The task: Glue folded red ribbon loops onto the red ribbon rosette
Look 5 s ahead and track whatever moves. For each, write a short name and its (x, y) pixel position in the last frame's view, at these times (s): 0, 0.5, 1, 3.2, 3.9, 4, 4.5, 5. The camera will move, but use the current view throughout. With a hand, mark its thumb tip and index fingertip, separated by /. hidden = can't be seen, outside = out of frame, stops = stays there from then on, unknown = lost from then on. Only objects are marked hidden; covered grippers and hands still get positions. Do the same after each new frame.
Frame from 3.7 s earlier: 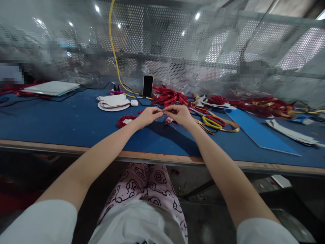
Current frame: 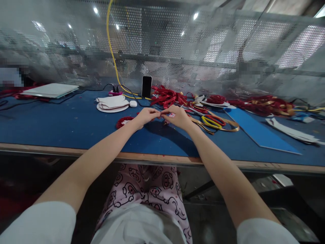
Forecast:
yellow-handled scissors: (210, 121) (210, 121) (210, 121) (207, 121) (178, 111) (178, 112) stops
small red ribbon loop: (161, 114) (160, 112) (154, 113) (158, 115) (154, 105) stops
left hand: (162, 115)/(161, 116) (160, 111)/(159, 112) (155, 107)/(157, 114) (161, 109)/(160, 112) (153, 98)/(153, 99) (153, 98)/(152, 99) (155, 100)/(155, 100) (155, 99)/(155, 100)
right hand: (163, 116)/(160, 114) (166, 113)/(165, 113) (168, 113)/(166, 113) (206, 119)/(214, 116) (172, 113)/(178, 107) (170, 115)/(176, 109) (170, 117)/(175, 112) (169, 116)/(177, 113)

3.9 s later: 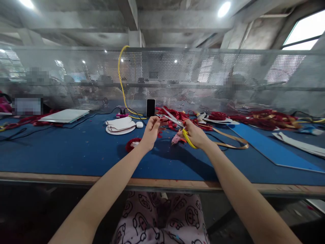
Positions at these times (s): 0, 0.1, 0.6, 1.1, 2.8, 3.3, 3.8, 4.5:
pink hot glue gun: (177, 138) (177, 138) (177, 138) (177, 138) (177, 138) (179, 138) (179, 130) (180, 127)
yellow-handled scissors: (184, 131) (184, 132) (184, 134) (184, 134) hidden (220, 141) stops
small red ribbon loop: (160, 127) (160, 126) (162, 126) (162, 125) (159, 134) (160, 133) (161, 134) (163, 138)
left hand: (159, 121)/(159, 121) (159, 121)/(158, 121) (162, 122)/(161, 122) (161, 121)/(161, 123) (159, 128)/(160, 129) (158, 128)/(156, 129) (163, 131)/(163, 131) (165, 137)/(165, 138)

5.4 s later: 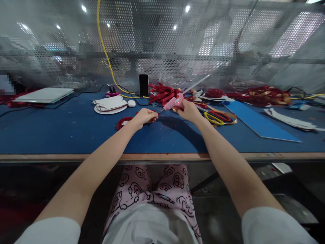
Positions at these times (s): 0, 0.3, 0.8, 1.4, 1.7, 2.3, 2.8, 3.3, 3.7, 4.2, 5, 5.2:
pink hot glue gun: (174, 103) (174, 103) (174, 103) (173, 103) (174, 103) (174, 103) (173, 105) (173, 115) (166, 118) stops
red ribbon rosette: (124, 123) (124, 123) (124, 123) (124, 123) (124, 123) (124, 123) (124, 123) (124, 123) (124, 123) (124, 123) (133, 126) (135, 127)
small red ribbon loop: (156, 117) (156, 117) (156, 117) (156, 117) (156, 117) (156, 117) (157, 116) (160, 107) (165, 105) (164, 106) (162, 108) (160, 111)
left hand: (159, 115)/(158, 118) (159, 115)/(158, 118) (159, 116)/(158, 118) (159, 116)/(159, 118) (159, 116)/(159, 118) (159, 116)/(159, 118) (160, 115)/(159, 116) (162, 108)/(161, 108) (164, 107)/(164, 106) (166, 107)/(161, 107) unknown
right hand: (176, 109)/(179, 107) (176, 109)/(179, 107) (176, 109)/(179, 107) (177, 109)/(179, 107) (177, 109)/(179, 107) (177, 109)/(179, 107) (176, 111)/(179, 107) (175, 117)/(178, 118) (166, 107)/(164, 109) (165, 107)/(163, 107) (162, 107)/(162, 109) (160, 111)/(160, 113)

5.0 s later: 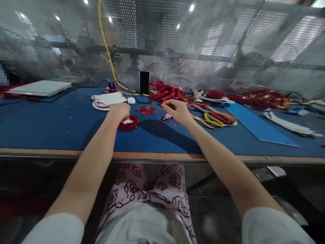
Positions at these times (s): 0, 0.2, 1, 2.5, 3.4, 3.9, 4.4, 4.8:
pink hot glue gun: (168, 117) (168, 117) (168, 117) (168, 117) (172, 114) (173, 103) (175, 97) (173, 104)
red ribbon rosette: (131, 124) (133, 125) (149, 130) (150, 131) (132, 123) (134, 125) stops
small red ribbon loop: (162, 106) (160, 110) (151, 121) (150, 121) hidden hidden hidden hidden
small red ribbon loop: hidden hidden hidden hidden hidden (146, 111) (150, 111) (157, 131)
right hand: (162, 106)/(162, 108) (160, 110)/(160, 112) (154, 123)/(151, 124) (152, 123)/(151, 124) (175, 118)/(183, 118) (176, 111)/(180, 106) (176, 105)/(180, 99) (174, 113)/(175, 105)

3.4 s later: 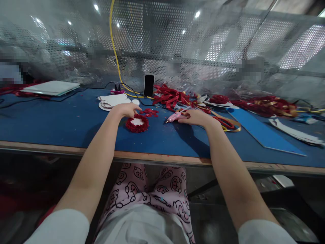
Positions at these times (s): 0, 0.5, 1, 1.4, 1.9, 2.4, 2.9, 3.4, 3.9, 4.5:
pink hot glue gun: (175, 117) (177, 106) (179, 101) (177, 107) (179, 104) stops
small red ribbon loop: hidden (150, 113) (154, 113) (160, 133) (157, 123) (154, 113) (154, 115) (162, 132) (162, 130) (162, 133)
left hand: (132, 118)/(142, 111) (150, 116)/(149, 115) (152, 116)/(151, 115) (159, 134)/(161, 131) (156, 124)/(159, 123) (152, 115)/(153, 114) (151, 117)/(154, 117) (162, 133)/(162, 132) (159, 131)/(163, 132) (161, 134)/(165, 139)
right hand: (178, 121)/(186, 121) (180, 114)/(184, 110) (180, 108)/(184, 103) (177, 116)/(179, 109) (178, 112)/(183, 103) (178, 112)/(183, 104) (178, 114)/(183, 104) (178, 113)/(184, 104) stops

